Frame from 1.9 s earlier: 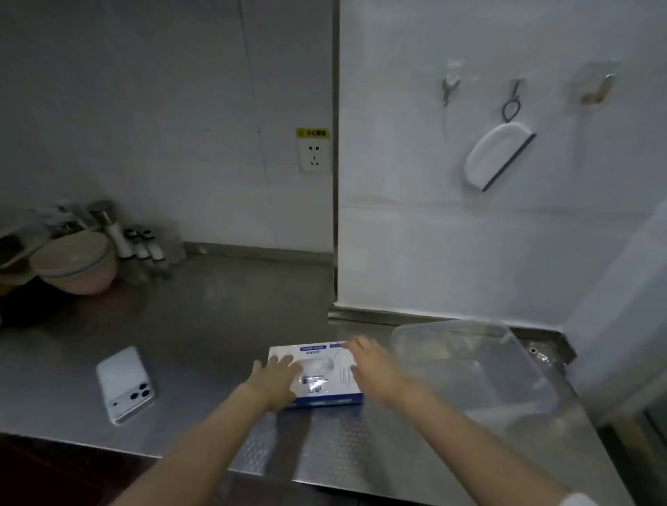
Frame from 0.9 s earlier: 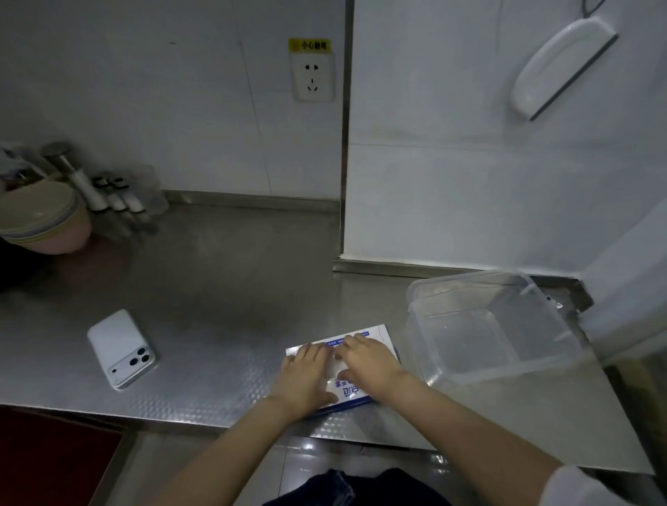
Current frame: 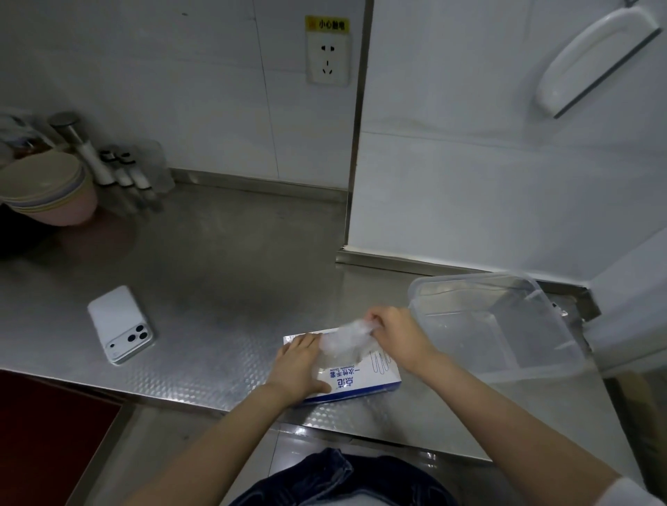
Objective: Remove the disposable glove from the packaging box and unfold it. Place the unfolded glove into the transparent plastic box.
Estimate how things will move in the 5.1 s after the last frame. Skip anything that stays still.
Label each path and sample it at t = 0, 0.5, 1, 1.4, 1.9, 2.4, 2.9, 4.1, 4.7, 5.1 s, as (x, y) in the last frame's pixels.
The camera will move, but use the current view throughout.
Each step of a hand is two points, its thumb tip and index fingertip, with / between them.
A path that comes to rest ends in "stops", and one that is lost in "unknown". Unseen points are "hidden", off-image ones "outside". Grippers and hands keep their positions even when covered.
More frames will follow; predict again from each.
white and blue glove packaging box: (342, 364) (344, 362) (344, 362) (344, 362) (344, 362) (344, 362) (344, 362) (356, 353) stops
clear disposable plastic glove: (347, 339) (390, 285) (437, 299) (471, 311) (537, 278) (451, 326) (456, 335) (467, 341) stops
left hand: (331, 379)/(327, 329) (394, 299)/(375, 269) (418, 305)/(409, 319) (472, 276)/(474, 287) (516, 276)/(512, 279) (429, 349)/(421, 343) (439, 346)/(437, 325) (369, 382)/(371, 328) (337, 367)/(334, 320) (337, 367)/(334, 321)
right hand: (380, 326)/(366, 327) (399, 297)/(400, 301) (472, 269)/(478, 283) (488, 312)/(502, 311) (574, 270)/(569, 266) (481, 358)/(460, 345) (476, 363)/(460, 334) (396, 331)/(386, 298) (362, 340)/(355, 330) (344, 339)/(344, 329)

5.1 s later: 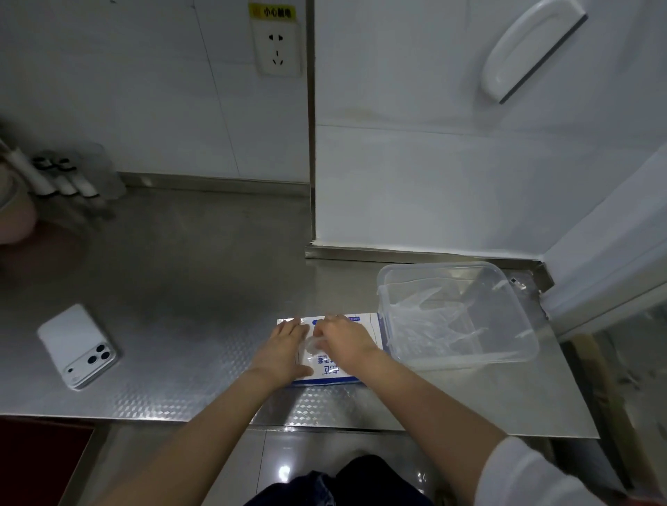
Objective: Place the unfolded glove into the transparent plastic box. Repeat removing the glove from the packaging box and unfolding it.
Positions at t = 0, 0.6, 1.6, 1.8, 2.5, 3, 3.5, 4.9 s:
clear disposable plastic glove: hidden (328, 328) (316, 334) (318, 335) (339, 333) (345, 329) (400, 278) (454, 272)
left hand: (314, 364)/(307, 318) (314, 367)/(308, 321) (319, 365)/(308, 319) (320, 367)/(310, 322) (325, 365)/(314, 320) (324, 367)/(312, 322) (352, 260)/(354, 262) (422, 260)/(425, 259)
right hand: (319, 335)/(318, 326) (345, 315)/(339, 310) (316, 327)/(321, 327) (319, 324)/(322, 326) (354, 302)/(357, 307) (379, 303)/(363, 310) (431, 253)/(444, 276) (486, 260)/(495, 265)

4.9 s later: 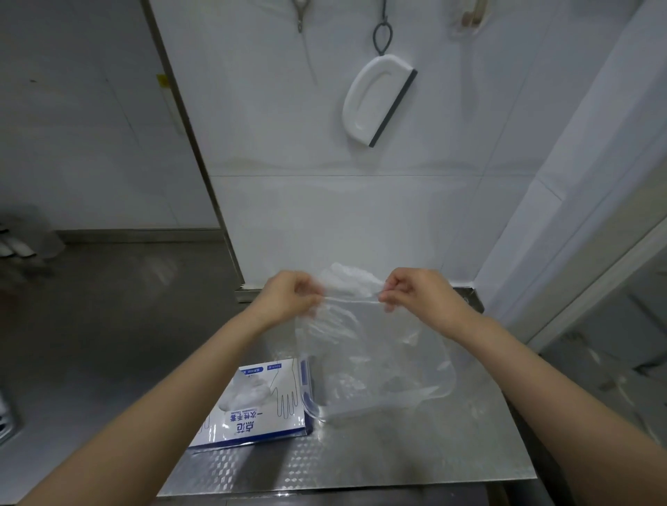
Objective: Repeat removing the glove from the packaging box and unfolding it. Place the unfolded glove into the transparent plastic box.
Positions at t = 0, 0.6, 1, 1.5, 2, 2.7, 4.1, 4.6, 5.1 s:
clear disposable plastic glove: (349, 308) (370, 329) (364, 348) (363, 362) (370, 361) (370, 361) hidden hidden hidden
clear disposable plastic glove: (248, 390) (248, 390) (248, 390) (248, 390) (248, 390) (241, 379) (245, 329) (271, 341) (285, 354)
left hand: (319, 298)/(322, 297) (320, 335)/(333, 339) (323, 354)/(325, 351) (332, 383)/(342, 358) (221, 348)/(238, 326) (243, 421)/(234, 366) (233, 403)/(239, 370) (283, 312)/(281, 320) (309, 329)/(311, 321)
right hand: (376, 294)/(385, 297) (387, 351)/(363, 347) (357, 377)/(353, 366) (380, 390)/(366, 354) (273, 364)/(266, 339) (251, 354)/(256, 361) (299, 274)/(295, 283) (322, 293)/(321, 298) (317, 333)/(308, 301)

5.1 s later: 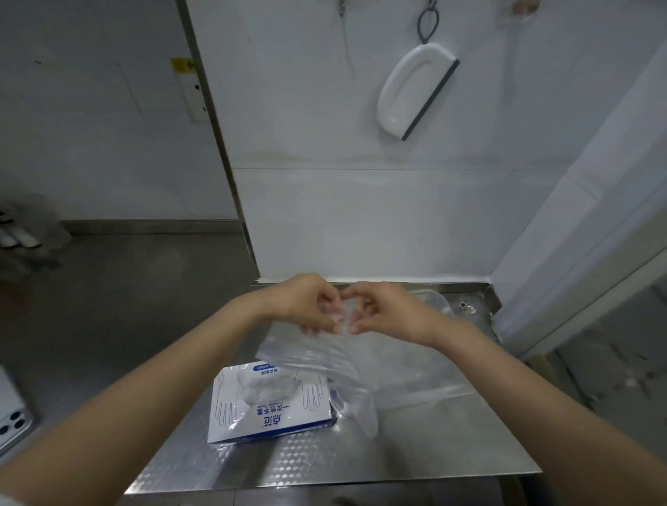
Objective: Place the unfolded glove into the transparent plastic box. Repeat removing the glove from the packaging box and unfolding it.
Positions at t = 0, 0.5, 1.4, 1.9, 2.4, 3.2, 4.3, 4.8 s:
clear disposable plastic glove: (323, 357) (402, 293) (386, 354) (367, 362) (367, 362) (367, 362) hidden hidden
clear disposable plastic glove: hidden hidden (268, 390) (265, 389) (263, 387) (278, 373) (298, 335) (325, 341)
left hand: (339, 329)/(341, 320) (355, 297)/(362, 295) (366, 372)/(372, 341) (321, 327)/(338, 312) (260, 414)/(256, 364) (263, 420)/(256, 365) (262, 322)/(258, 312) (287, 290)/(286, 301)
right hand: (347, 332)/(336, 300) (424, 287)/(405, 282) (406, 384)/(391, 334) (359, 330)/(346, 313) (274, 383)/(274, 371) (296, 347)/(301, 348) (319, 293)/(321, 304) (385, 306)/(381, 310)

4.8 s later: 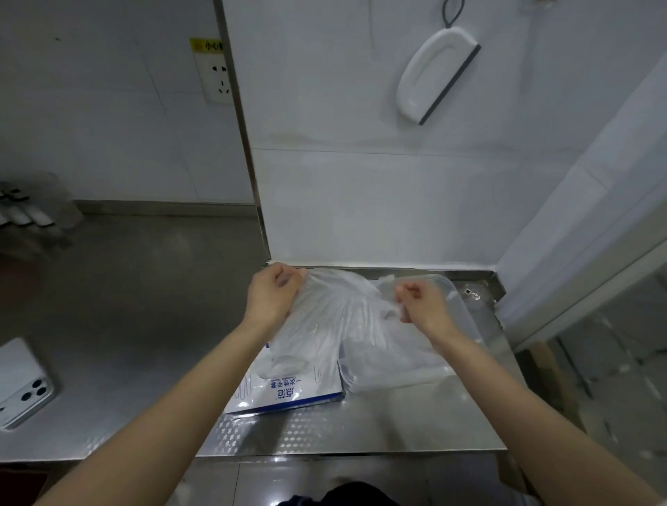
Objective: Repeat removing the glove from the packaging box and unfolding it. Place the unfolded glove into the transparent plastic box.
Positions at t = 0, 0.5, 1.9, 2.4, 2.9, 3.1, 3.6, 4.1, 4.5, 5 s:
clear disposable plastic glove: (339, 318) (372, 316) (392, 345) (405, 336) (405, 336) (405, 336) (405, 336) hidden hidden hidden
clear disposable plastic glove: hidden hidden (278, 366) (277, 365) (275, 364) (278, 364) (292, 348) (301, 331) (323, 302) (323, 321)
left hand: (304, 267)/(302, 279) (365, 279)/(354, 273) (365, 353)/(372, 328) (286, 322)/(299, 298) (273, 394)/(267, 343) (273, 394)/(266, 343) (274, 393)/(268, 344) (275, 394)/(269, 345) (260, 366)/(269, 338) (309, 290)/(306, 292)
right hand: (396, 286)/(393, 290) (401, 281)/(396, 282) (415, 365)/(399, 325) (342, 331)/(328, 313) (284, 359)/(286, 355) (288, 347)/(280, 346) (301, 317)/(304, 320) (336, 293)/(327, 299) (359, 259)/(364, 274) (346, 296)/(344, 283)

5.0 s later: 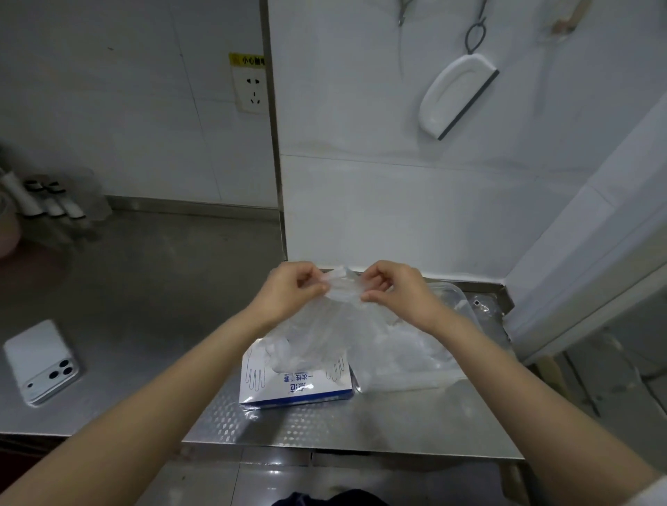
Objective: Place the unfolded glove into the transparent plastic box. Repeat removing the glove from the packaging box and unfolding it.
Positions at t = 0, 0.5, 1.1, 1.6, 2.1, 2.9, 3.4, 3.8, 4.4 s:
clear disposable plastic glove: (339, 318) (346, 314) (356, 312) (367, 321) (391, 317) (396, 308) (422, 277) (409, 310) (398, 350)
left hand: (328, 287)/(325, 289) (320, 283)/(320, 282) (288, 290)/(296, 287) (307, 398)/(305, 360) (307, 368)/(311, 354) (385, 273)/(384, 272) (371, 268)/(385, 266) (365, 326)/(371, 329) (372, 364)/(380, 334)
right hand: (362, 295)/(360, 283) (371, 278)/(371, 275) (403, 272)/(404, 271) (398, 287)/(399, 287) (423, 271)/(422, 268) (408, 302)/(412, 295) (456, 275)/(444, 271) (418, 342)/(401, 339) (415, 366)/(402, 325)

